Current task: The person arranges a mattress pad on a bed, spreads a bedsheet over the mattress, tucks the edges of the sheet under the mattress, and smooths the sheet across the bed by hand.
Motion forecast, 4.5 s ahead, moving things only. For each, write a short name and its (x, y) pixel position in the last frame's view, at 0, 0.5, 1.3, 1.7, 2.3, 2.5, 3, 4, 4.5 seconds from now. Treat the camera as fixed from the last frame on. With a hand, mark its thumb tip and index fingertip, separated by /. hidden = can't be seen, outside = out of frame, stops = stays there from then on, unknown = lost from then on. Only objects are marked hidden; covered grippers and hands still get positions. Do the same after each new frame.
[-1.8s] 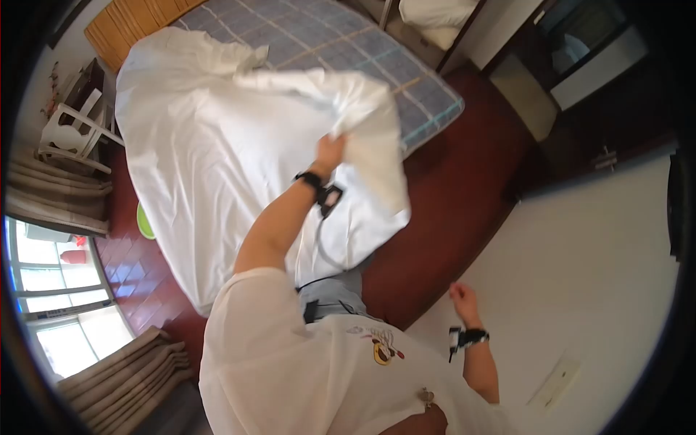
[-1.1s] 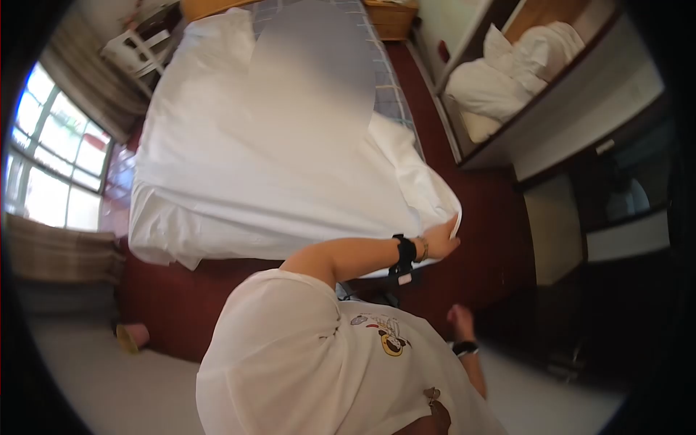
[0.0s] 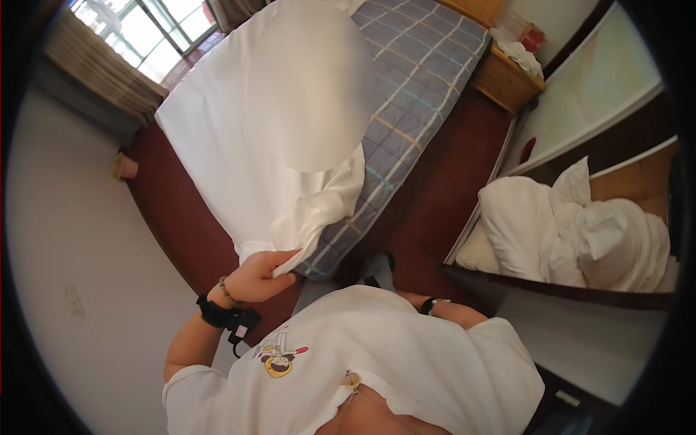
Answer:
white bedsheet: (261, 141) (268, 160) (363, 125) (354, 142) (346, 149) (337, 219) (310, 230) (335, 186) (348, 141)
left hand: (293, 276)/(306, 254) (289, 374)/(295, 372) (408, 286)/(400, 273) (403, 282)/(396, 274) (240, 357)/(242, 345) outside (330, 407)/(322, 404) (359, 337)/(359, 337) (467, 199)/(453, 182)
right hand: (397, 288)/(398, 288) (348, 186)/(345, 203) (525, 92)/(515, 95) (545, 72)/(534, 74) (503, 44)/(501, 49) (545, 28)/(547, 40) (468, 151)/(456, 158) (559, 127)/(548, 129) (546, 107)/(524, 97)

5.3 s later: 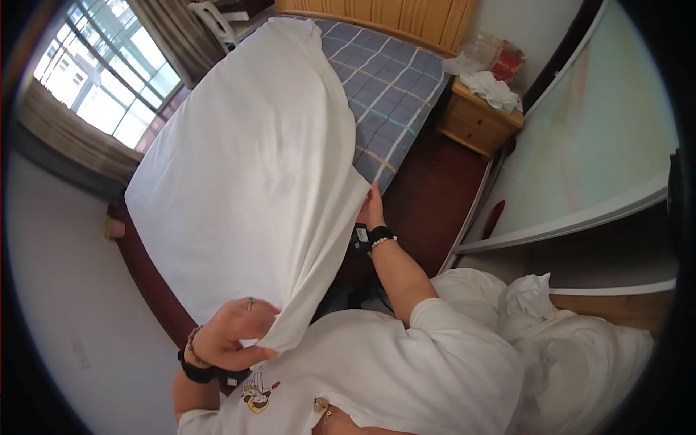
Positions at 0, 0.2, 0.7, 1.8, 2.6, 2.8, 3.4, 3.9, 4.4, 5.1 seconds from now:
white bedsheet: (250, 179) (239, 164) (349, 87) (290, 115) (257, 116) stops
left hand: (274, 352)/(271, 340) (229, 286)/(234, 282) (314, 129)/(326, 141) (309, 152)/(301, 145) unknown
right hand: (376, 175)/(352, 174) (455, 81)/(437, 76) (377, 138)/(372, 140) (375, 137)/(369, 129) (369, 122)/(371, 116) (366, 123)/(366, 118) (368, 123)/(368, 118) (369, 121)/(367, 117) (369, 145)/(360, 143) (384, 119)/(380, 110)

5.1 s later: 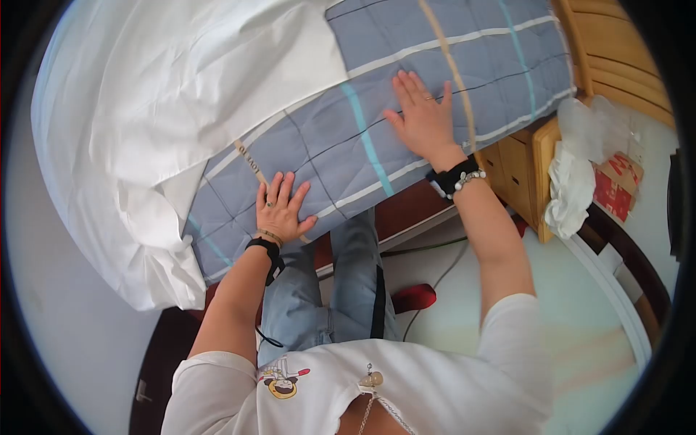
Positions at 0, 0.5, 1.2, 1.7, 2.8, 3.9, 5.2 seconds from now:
blue plaid mattress pad: (359, 125) (359, 125) (359, 125) (359, 125) (359, 125) outside outside
translucent plastic bag: (585, 125) (585, 125) (585, 125) (585, 125) (585, 125) (585, 125) (593, 152)
left hand: (313, 214)/(305, 181) (310, 214)/(302, 180) (401, 121)/(393, 83) (439, 156)/(447, 118) outside (562, 114)/(570, 105) (566, 75)/(571, 72)
right hand: (377, 115)/(385, 83) (393, 112)/(398, 80) (489, 145)/(502, 126) (524, 65)/(529, 50) (535, 66)/(540, 55) (530, 85)/(527, 70) (593, 131)/(586, 124)

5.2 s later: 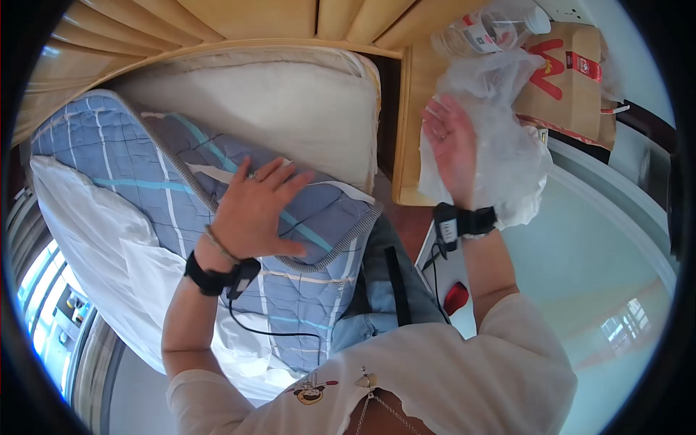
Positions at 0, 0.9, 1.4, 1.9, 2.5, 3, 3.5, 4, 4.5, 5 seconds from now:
blue plaid mattress pad: (190, 212) (202, 214) (199, 206) (193, 204) (198, 190) (183, 204) (187, 202) (182, 208) (189, 213) (204, 221)
translucent plastic bag: (484, 130) (442, 132) (480, 113) (480, 113) (484, 138) stops
left hand: (301, 236)/(311, 179) (285, 175)/(261, 167) (271, 186)/(256, 173) (240, 185)/(233, 185) (241, 183)/(230, 180) (239, 182)/(229, 179) (241, 183)/(231, 181) (238, 183)/(229, 183) (236, 182)/(230, 180) (246, 173)/(253, 176)
right hand: (455, 110)/(442, 95) (329, 205)/(337, 169) (489, 130)/(481, 112) (489, 150)/(465, 124) (406, 190)/(384, 193) (412, 196)/(399, 197) (365, 200)/(369, 187) (333, 221)/(342, 190) (357, 212)/(353, 194) (353, 260)/(368, 210)

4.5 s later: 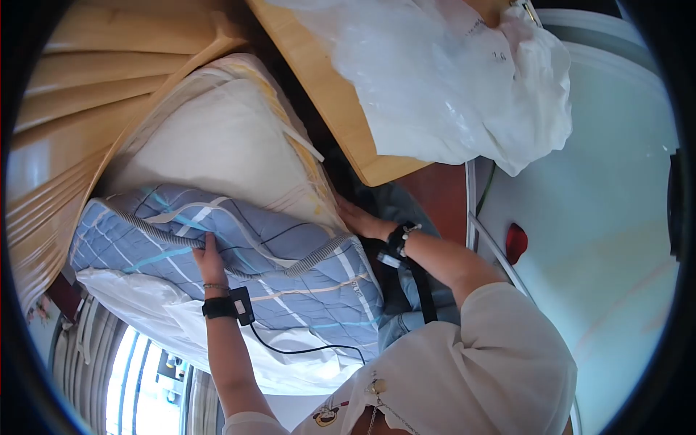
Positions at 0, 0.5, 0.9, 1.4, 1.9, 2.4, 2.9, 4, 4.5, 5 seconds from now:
blue plaid mattress pad: (217, 256) (217, 277) (102, 328) (86, 313) (96, 309) (59, 318) (78, 275) (69, 256) (66, 289) (83, 306)
left hand: (207, 229)/(206, 227) (186, 230)/(197, 227) (154, 145)/(161, 132) (174, 120)/(174, 106) (141, 195)/(122, 172) (95, 207)/(93, 216) (127, 164)/(110, 174) (136, 172)/(126, 170) (162, 114)/(135, 131) (157, 121)/(132, 132)
right hand: (338, 202)/(332, 181) (329, 269)/(322, 208) (252, 180)/(240, 124) (237, 127)/(242, 103) (259, 145)/(263, 123) (257, 63)/(258, 62) (266, 74)/(271, 67) (227, 60)/(229, 52) (183, 146)/(162, 111) (192, 117)/(190, 81)

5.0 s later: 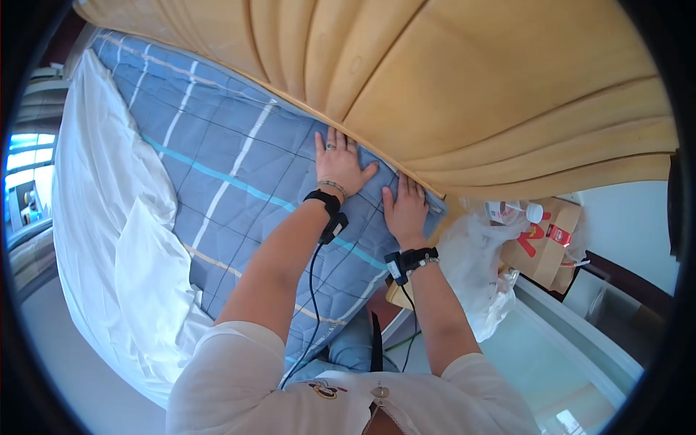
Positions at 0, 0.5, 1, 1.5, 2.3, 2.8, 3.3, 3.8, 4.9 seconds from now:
white bedsheet: (120, 234) (120, 234) (120, 234) (120, 234) outside (137, 368) (192, 326) (181, 399) (194, 329)
blue plaid mattress pad: (256, 196) (228, 189) (190, 154) (159, 281) (159, 281) hidden hidden hidden hidden
left hand: (374, 160)/(345, 126) (266, 97)/(227, 73) (276, 91)/(239, 62) (231, 274)/(198, 251) outside (283, 415)/(277, 415) (308, 419)/(281, 399) (276, 410)/(268, 404) (232, 390)/(217, 375)
right hand: (387, 188)/(404, 171) (349, 183)/(359, 152) (337, 171)/(355, 138) (340, 168)/(349, 141) (177, 373)/(183, 347) (556, 154)/(548, 135) (562, 139)/(557, 118) (570, 157)/(567, 139) (565, 165)/(560, 145)

